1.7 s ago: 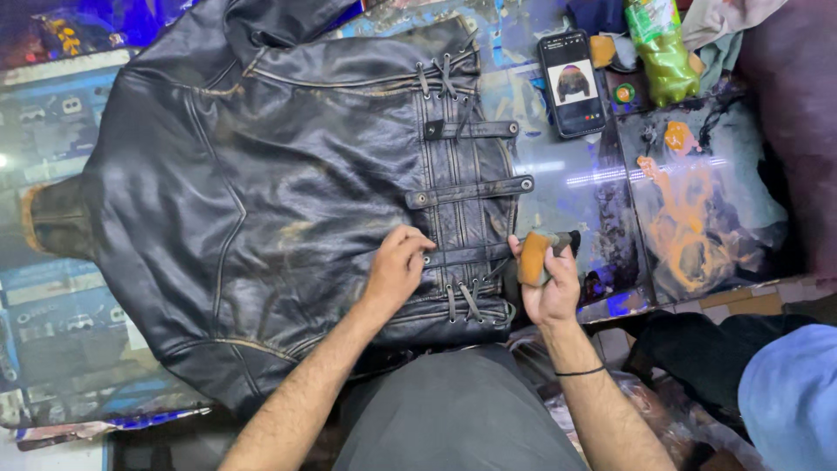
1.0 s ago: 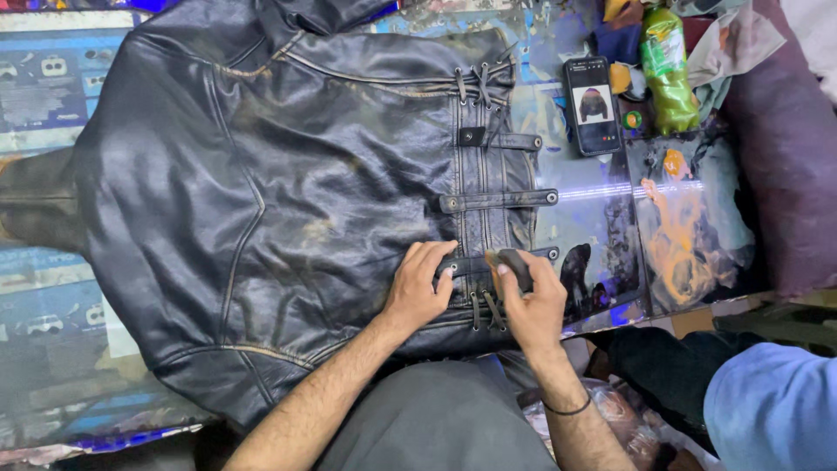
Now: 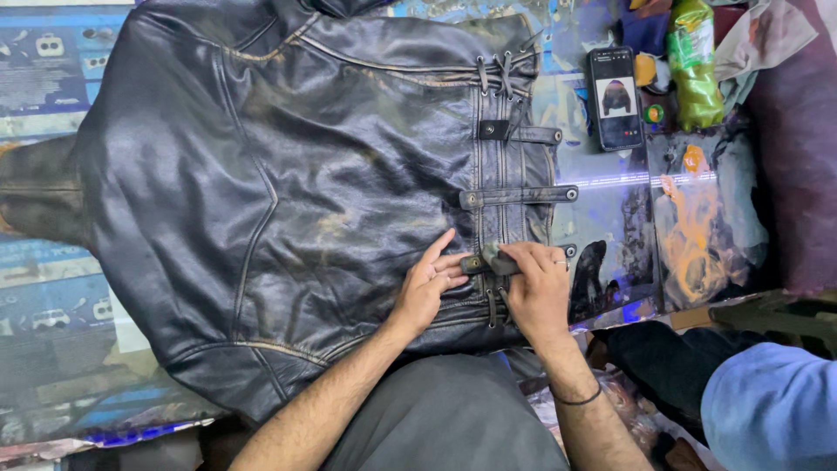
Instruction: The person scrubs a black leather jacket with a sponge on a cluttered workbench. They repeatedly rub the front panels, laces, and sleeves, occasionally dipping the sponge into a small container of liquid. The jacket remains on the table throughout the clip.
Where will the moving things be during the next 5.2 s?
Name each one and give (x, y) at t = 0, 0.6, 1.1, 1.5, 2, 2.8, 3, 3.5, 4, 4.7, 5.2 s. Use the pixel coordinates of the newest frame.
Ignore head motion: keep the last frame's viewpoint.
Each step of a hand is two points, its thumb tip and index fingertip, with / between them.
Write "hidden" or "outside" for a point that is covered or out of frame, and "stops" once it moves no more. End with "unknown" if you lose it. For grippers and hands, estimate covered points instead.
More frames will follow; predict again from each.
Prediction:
orange and grey-green sponge: (498, 259) (532, 269) (495, 271) (587, 259) (582, 304) (534, 293) (526, 293) (492, 301) (565, 276) (506, 285) (531, 268)
left hand: (446, 276)/(448, 231) (460, 266)/(451, 237) (455, 267)/(450, 237) (467, 265)/(463, 242) (557, 273)/(559, 244) (484, 267)/(483, 240) (485, 265)/(482, 240) (482, 266)/(480, 245) (499, 299)/(497, 265) (491, 288)/(480, 256) (496, 288)/(479, 249)
right hand: (513, 275)/(495, 248) (549, 280)/(530, 254) (516, 286)/(502, 266) (598, 280)/(591, 250) (590, 303)/(587, 286) (535, 288)/(548, 283) (520, 294)/(532, 287) (494, 312)/(506, 294) (573, 284)/(576, 264) (539, 284)/(518, 272) (551, 275)/(526, 258)

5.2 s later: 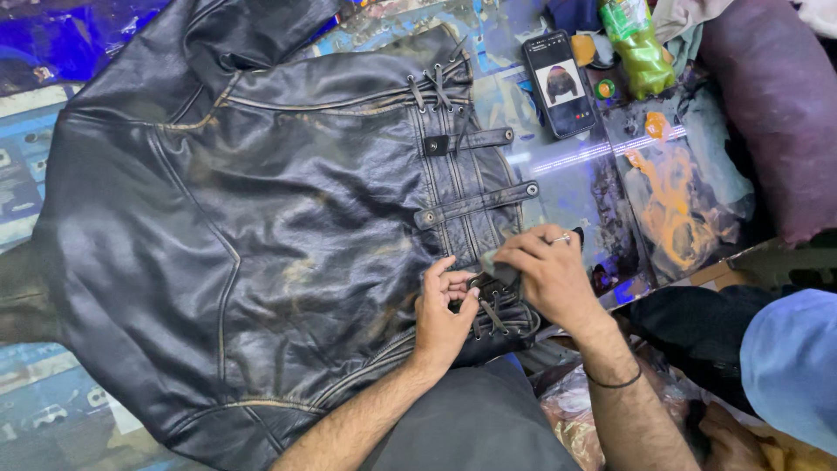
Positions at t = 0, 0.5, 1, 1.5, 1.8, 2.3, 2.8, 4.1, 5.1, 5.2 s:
orange and grey-green sponge: (501, 268) (510, 266) (528, 251) (511, 298) (494, 301) (538, 289) (513, 291) (566, 242) (536, 287) (516, 287)
left hand: (475, 291)/(451, 257) (504, 271)/(479, 234) (503, 270)/(476, 229) (476, 276)/(477, 264) (478, 279)/(476, 265) (471, 277)/(462, 252) (468, 277)/(458, 251) (480, 293)/(467, 254) (503, 257)/(519, 250) (502, 253)/(517, 245)
right hand: (522, 271)/(494, 259) (544, 262)/(516, 250) (552, 255)/(526, 243) (530, 316)/(512, 297) (501, 321)/(486, 307) (545, 306)/(536, 277) (508, 288)/(518, 273) (578, 253)/(567, 231) (553, 308)/(537, 283) (535, 303)/(513, 286)

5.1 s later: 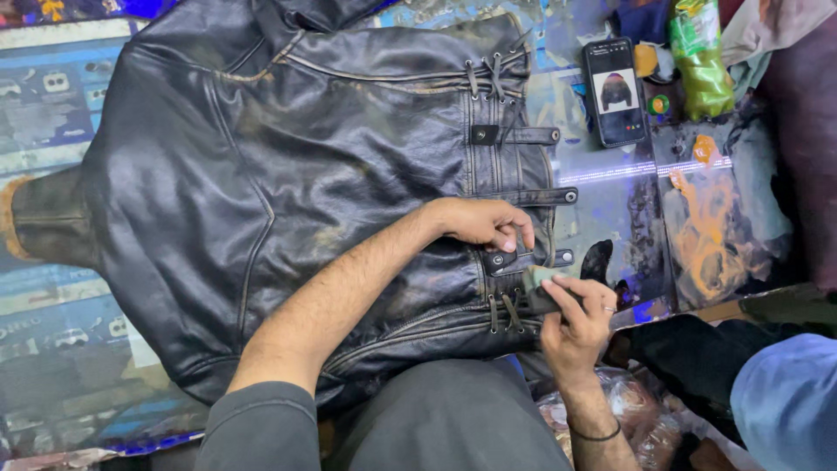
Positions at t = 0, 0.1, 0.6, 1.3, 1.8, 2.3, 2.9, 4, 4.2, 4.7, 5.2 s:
orange and grey-green sponge: (543, 288) (522, 285) (525, 265) (576, 270) (581, 269) (530, 216) (491, 233) (527, 287) (523, 284) (580, 222) (693, 269)
left hand: (512, 254)/(528, 250) (512, 250)/(528, 244) (521, 243)/(543, 227) (492, 259)/(486, 258) (503, 256)/(528, 259) (499, 259)/(515, 262) (514, 263)/(523, 270) (500, 265)/(509, 266) (498, 265)/(506, 269) (519, 268)/(541, 276) (527, 275)/(523, 264)
right hand: (556, 311)/(545, 283) (540, 304)/(521, 283) (537, 282)/(517, 261) (575, 277)/(582, 258) (575, 275)/(587, 256) (535, 226)/(522, 202) (503, 235)/(476, 239) (558, 293)/(525, 283) (551, 284)/(522, 276) (587, 230)/(582, 212) (708, 271)/(719, 248)

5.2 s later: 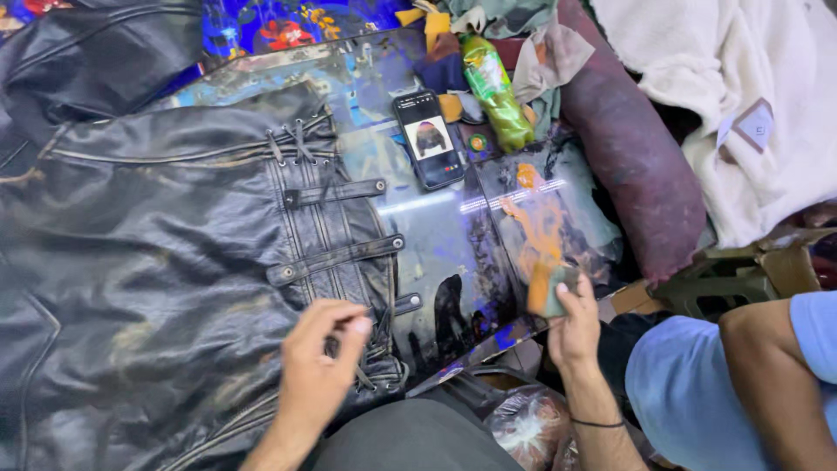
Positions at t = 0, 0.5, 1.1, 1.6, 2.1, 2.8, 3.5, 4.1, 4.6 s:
orange and grey-green sponge: (551, 289) (470, 326) (454, 330) (454, 324) (454, 327) (515, 309) (571, 289) (591, 270) (531, 296)
left hand: (363, 323)/(359, 313) (465, 342)/(449, 314) (455, 348)/(439, 307) (446, 335)/(423, 308) (441, 338)/(422, 306) (476, 367)/(475, 322) (410, 380)/(411, 365) (413, 351)/(411, 340) (404, 266)/(392, 244)
right hand: (562, 289)/(566, 266) (483, 332)/(491, 317) (481, 333)/(464, 316) (456, 343)/(469, 326) (461, 338)/(466, 318) (523, 306)/(515, 292) (576, 285)/(583, 271) (593, 271)/(598, 265) (537, 290)/(537, 279)

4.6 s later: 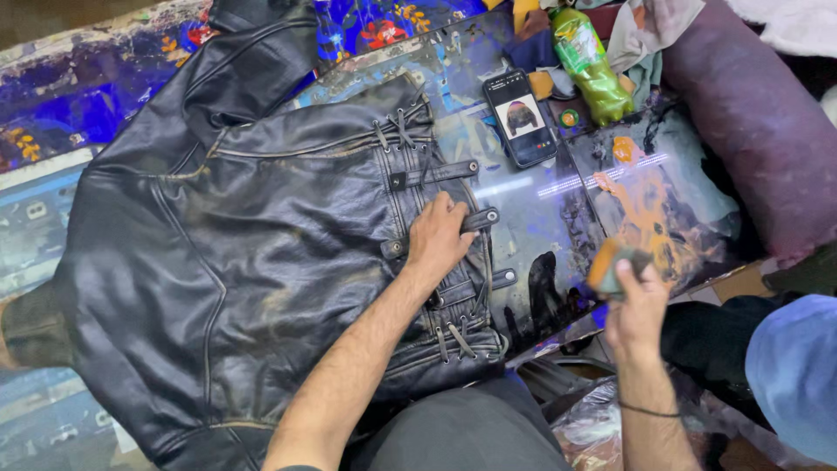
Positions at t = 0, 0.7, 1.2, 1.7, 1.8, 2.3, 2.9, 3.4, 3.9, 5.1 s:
orange and grey-green sponge: (616, 268) (513, 221) (510, 232) (475, 235) (498, 227) (550, 218) (485, 246) (476, 233) (466, 238) (496, 234)
left hand: (476, 237)/(464, 215) (478, 242)/(471, 215) (478, 240)/(467, 211) (455, 245)/(469, 188) (446, 243)/(462, 186) (474, 251)/(465, 206) (427, 255)/(422, 230) (419, 268)/(407, 243) (408, 265)/(395, 244) (443, 240)/(451, 224)
right hand: (623, 262)/(623, 250) (525, 232)/(513, 210) (520, 244)/(506, 222) (495, 245)/(479, 230) (515, 242)/(500, 218) (552, 227)/(552, 208) (479, 245)/(486, 232) (470, 234)/(475, 218) (490, 247)/(467, 226) (495, 235)/(494, 215)

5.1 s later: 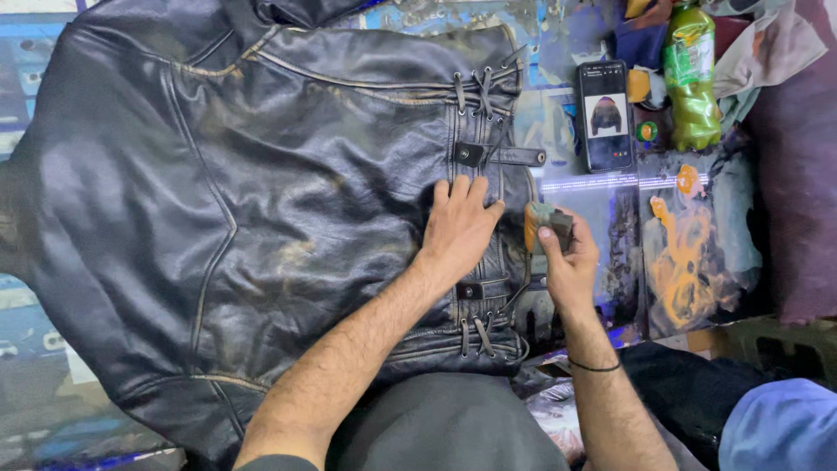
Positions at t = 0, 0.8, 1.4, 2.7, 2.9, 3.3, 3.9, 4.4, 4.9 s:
orange and grey-green sponge: (547, 228) (515, 255) (527, 250) (532, 211) (505, 220) (506, 219) (481, 229) (525, 220) (532, 213)
left hand: (486, 219)/(499, 203) (486, 228)/(500, 200) (491, 234)/(486, 217) (463, 237)/(460, 196) (463, 237)/(451, 193) (463, 240)/(448, 197) (464, 245)/(439, 195) (464, 235)/(453, 197) (462, 232)/(447, 190)
right hand: (545, 229)/(551, 208) (535, 271)/(508, 247) (541, 259)/(527, 237) (526, 210)/(535, 194) (508, 219)/(513, 202) (511, 219)/(519, 202) (512, 233)/(491, 215) (548, 235)/(530, 208) (549, 233)/(534, 206)

